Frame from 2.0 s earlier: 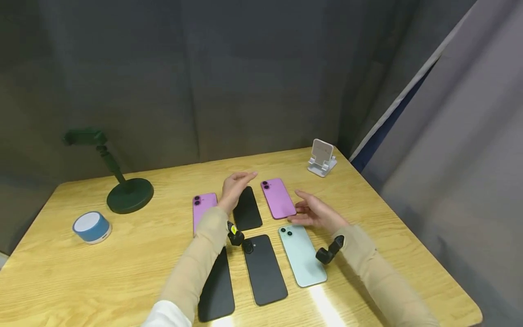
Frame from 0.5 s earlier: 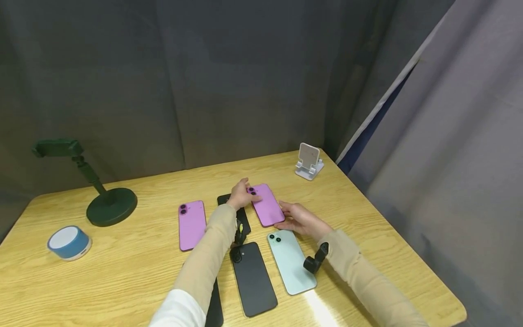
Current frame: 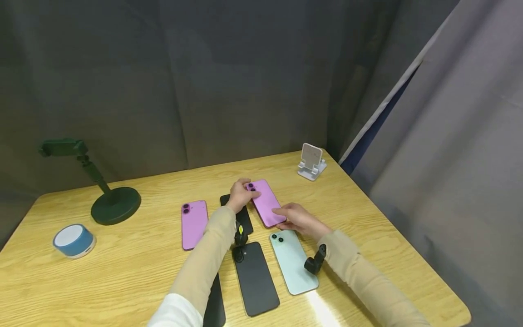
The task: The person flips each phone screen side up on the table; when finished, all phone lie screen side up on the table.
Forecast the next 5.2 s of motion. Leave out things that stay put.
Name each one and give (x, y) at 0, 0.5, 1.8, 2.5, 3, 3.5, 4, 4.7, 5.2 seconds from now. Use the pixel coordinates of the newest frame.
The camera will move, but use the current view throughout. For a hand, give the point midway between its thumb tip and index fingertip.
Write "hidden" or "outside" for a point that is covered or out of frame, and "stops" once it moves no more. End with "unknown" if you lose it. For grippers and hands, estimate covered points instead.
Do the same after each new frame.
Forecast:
pink phone: (266, 203) (263, 196) (262, 193) (268, 198) (269, 201) stops
left hand: (263, 185) (265, 185) (264, 177) (260, 187) (262, 190) (267, 201) stops

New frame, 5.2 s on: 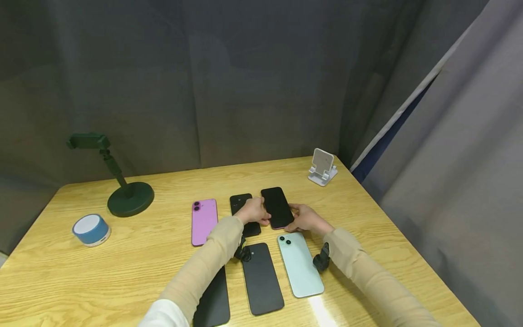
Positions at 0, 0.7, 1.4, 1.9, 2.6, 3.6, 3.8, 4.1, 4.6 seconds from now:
black phone: (247, 218) (247, 218) (247, 218) (244, 216) (245, 215) (242, 210) stops
left hand: (275, 205) (258, 194) (242, 196) (244, 195) (247, 193) (243, 191) (246, 192) (248, 187) (248, 183)
right hand: (294, 215) (291, 212) (267, 224) (266, 223) (264, 223) (254, 228) (255, 228) (252, 225) (253, 219)

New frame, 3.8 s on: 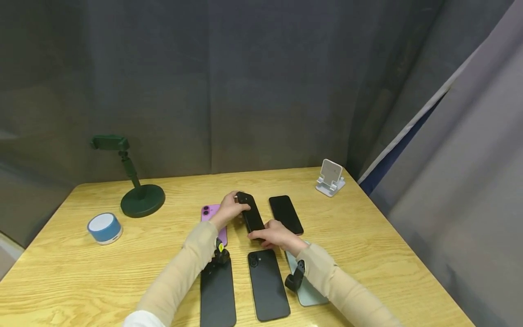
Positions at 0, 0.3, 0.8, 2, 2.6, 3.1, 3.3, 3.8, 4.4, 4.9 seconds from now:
left hand: (255, 198) (258, 193) (258, 189) (247, 201) (247, 206) (247, 207) (247, 207) (249, 214) (249, 216) (250, 219)
right hand: (263, 233) (261, 230) (262, 225) (266, 208) (269, 211) (266, 220) (265, 224) (265, 226) (264, 229) (262, 232)

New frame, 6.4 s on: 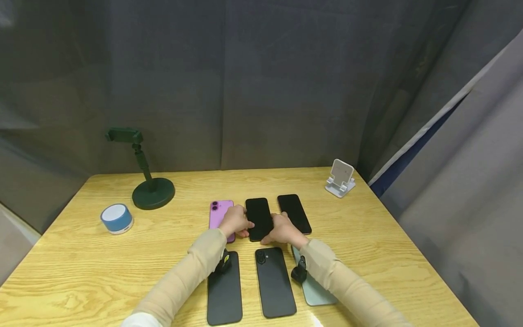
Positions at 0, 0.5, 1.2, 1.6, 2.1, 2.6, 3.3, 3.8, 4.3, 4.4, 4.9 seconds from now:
left hand: (257, 215) (256, 213) (239, 201) (226, 202) (226, 203) (227, 202) (225, 201) (222, 199) (224, 199) stops
right hand: (273, 227) (272, 229) (251, 226) (241, 231) (238, 235) (239, 234) (237, 235) (235, 234) (232, 232) (232, 232) (228, 232)

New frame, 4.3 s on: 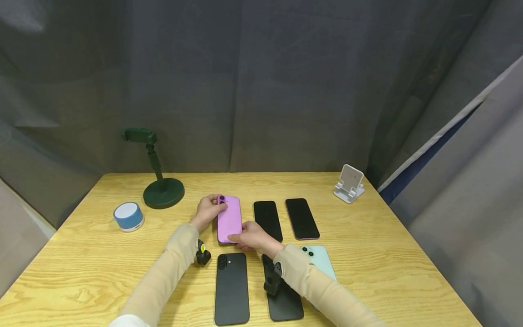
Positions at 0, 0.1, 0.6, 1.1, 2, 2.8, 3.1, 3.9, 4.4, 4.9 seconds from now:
left hand: (232, 200) (232, 199) (233, 197) (234, 194) (230, 187) (229, 188) (224, 192) (224, 199) (225, 200) (226, 203)
right hand: (240, 234) (240, 234) (236, 233) (234, 233) (230, 232) (232, 227) (236, 224) (245, 226) (246, 231) (245, 233)

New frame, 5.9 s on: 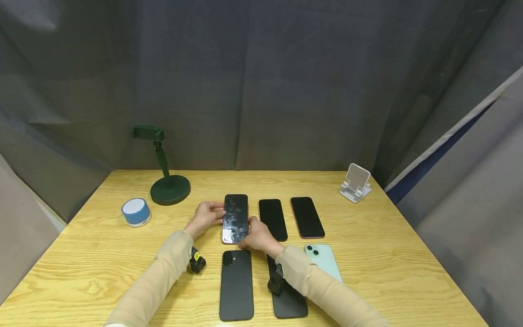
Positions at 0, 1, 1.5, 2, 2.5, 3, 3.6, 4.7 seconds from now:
left hand: (233, 207) (233, 211) (233, 211) (232, 211) (233, 205) (263, 209) (302, 231) (315, 250)
right hand: (251, 232) (250, 229) (250, 229) (250, 229) (252, 224) (290, 211) (336, 242) (345, 289)

